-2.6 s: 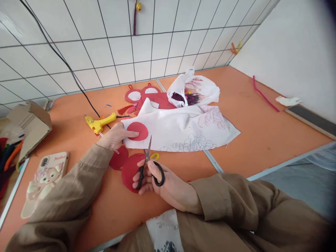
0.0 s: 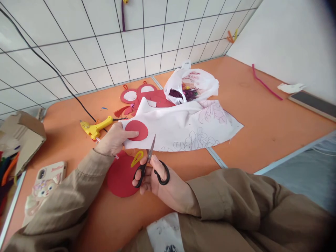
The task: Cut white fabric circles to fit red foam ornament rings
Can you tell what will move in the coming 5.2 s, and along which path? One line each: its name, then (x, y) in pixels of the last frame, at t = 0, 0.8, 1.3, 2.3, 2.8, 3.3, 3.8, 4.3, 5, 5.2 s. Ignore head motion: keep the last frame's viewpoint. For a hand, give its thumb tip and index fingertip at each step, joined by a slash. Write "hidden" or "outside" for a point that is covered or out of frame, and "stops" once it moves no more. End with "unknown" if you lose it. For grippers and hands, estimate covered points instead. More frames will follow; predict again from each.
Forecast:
right hand: (153, 153)/(142, 164) (153, 153)/(144, 163) (153, 152)/(145, 165) (147, 155)/(145, 170) (149, 155)/(145, 167) (149, 154)/(144, 165) (150, 152)/(144, 163) (149, 153)/(145, 164) (148, 152)/(146, 168) (146, 153)/(148, 170)

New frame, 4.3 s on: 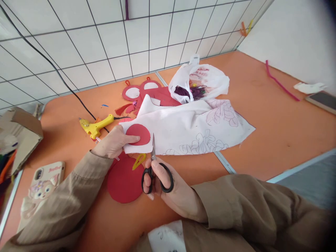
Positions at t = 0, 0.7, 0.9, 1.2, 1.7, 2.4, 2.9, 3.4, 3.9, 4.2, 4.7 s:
black-handled scissors: (154, 162) (156, 163) (156, 164) (156, 164) (154, 162) (155, 153) stops
right hand: (153, 158)/(147, 168) (151, 157)/(149, 173) (149, 157)/(151, 175) (148, 158)/(150, 175) (153, 157)/(148, 168) (152, 148)/(150, 161) (153, 150)/(151, 163) (156, 150)/(152, 162) (154, 150)/(153, 164) stops

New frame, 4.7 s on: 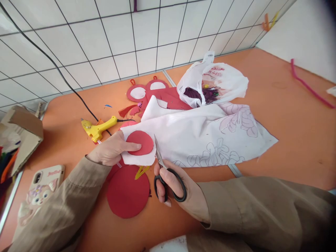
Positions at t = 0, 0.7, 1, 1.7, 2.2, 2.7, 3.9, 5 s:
black-handled scissors: (162, 166) (163, 167) (163, 167) (163, 159) (165, 157) (163, 157) (164, 158) (165, 160)
small red foam circle: (140, 143) (139, 143) (138, 144) (139, 146) (140, 147) (139, 148) (139, 148) (138, 150)
left hand: (148, 147)/(147, 137) (146, 148)/(147, 138) (144, 147)/(148, 137) (144, 149)/(148, 141) (145, 150)/(147, 142) (144, 151)/(147, 143) (143, 152)/(147, 143) (140, 154)/(145, 146)
right hand: (159, 164)/(156, 177) (158, 168)/(158, 179) (158, 168)/(158, 179) (168, 156)/(159, 168) (169, 155)/(161, 168) (168, 157)/(161, 170) (169, 158)/(162, 170) (170, 164)/(165, 173)

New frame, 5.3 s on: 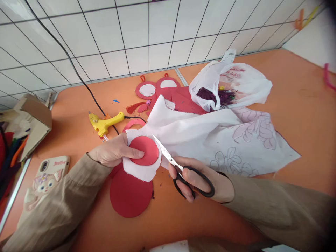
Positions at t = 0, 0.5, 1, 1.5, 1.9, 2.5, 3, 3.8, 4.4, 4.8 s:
black-handled scissors: (175, 164) (178, 165) (186, 169) (195, 139) (186, 134) (186, 137) (184, 136) stops
white fabric with flower outlines: (212, 140) (212, 140) (210, 141) (205, 146) (205, 148) (206, 152) (208, 154) (215, 141) (206, 149) (208, 151)
left hand: (146, 155)/(153, 147) (147, 158)/(152, 147) (146, 159)/(153, 148) (146, 159)/(151, 147) (147, 158)/(150, 146) (148, 158)/(153, 143) (148, 155)/(152, 141) (153, 157)/(156, 143) (150, 146)/(150, 146) (149, 145)/(152, 143)
right hand: (181, 172)/(174, 178) (185, 173)/(180, 180) (203, 184)/(193, 184) (192, 149)/(198, 139) (187, 144)/(187, 133) (194, 141)/(193, 141) (192, 133)/(186, 139) (152, 144)/(157, 150) (178, 139)/(174, 136) (194, 142)/(184, 135)

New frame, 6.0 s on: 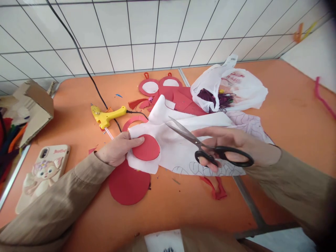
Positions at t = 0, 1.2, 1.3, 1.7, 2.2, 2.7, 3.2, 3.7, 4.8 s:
black-handled scissors: (202, 146) (182, 142) (180, 141) (179, 142) (177, 144) (179, 144) (180, 144) (182, 146) (183, 150)
small red foam circle: (146, 148) (149, 149) (149, 149) (149, 149) (148, 150) (148, 151) (148, 152) (147, 156) (148, 165)
white fabric with flower outlines: (202, 140) (207, 132) (207, 132) (205, 132) (202, 132) (201, 132) (200, 132) (194, 134) (190, 139)
left hand: (148, 138)/(152, 137) (150, 138)/(154, 139) (150, 139)/(154, 139) (150, 139)/(154, 139) (150, 139)/(152, 140) (150, 140)/(153, 141) (150, 141)/(154, 142) (150, 146)/(154, 146) (151, 152)/(156, 152)
right hand: (207, 144)/(189, 136) (187, 150)/(178, 154) (184, 150)/(176, 153) (184, 152)/(175, 152) (183, 154)/(176, 153) (185, 155)/(178, 154) (189, 154)/(179, 154) (193, 154)/(184, 156) (204, 167)/(188, 159)

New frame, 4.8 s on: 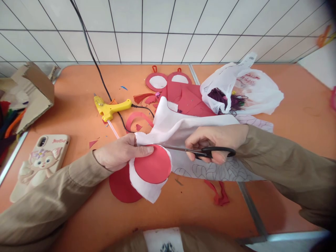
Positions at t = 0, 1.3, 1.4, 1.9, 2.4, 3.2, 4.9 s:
black-handled scissors: (193, 151) (189, 146) (190, 147) (191, 150) (197, 160) (209, 140) (171, 158)
small red foam circle: (153, 164) (152, 168) (152, 169) (150, 170) (151, 171) (152, 152) (149, 146)
white fabric with flower outlines: (202, 140) (203, 152) (203, 154) (204, 156) (203, 135) (212, 150) (236, 146)
left hand: (158, 150)/(161, 151) (159, 155)/(162, 155) (159, 156)/(162, 156) (158, 157)/(160, 158) (159, 158)/(160, 160) (159, 142)/(160, 146) (154, 130)/(148, 128)
right hand: (215, 172)/(194, 160) (206, 158)/(195, 156) (207, 159)/(195, 157) (209, 160)/(194, 161) (211, 176)/(193, 165) (216, 146)/(219, 148) (153, 141)/(161, 140)

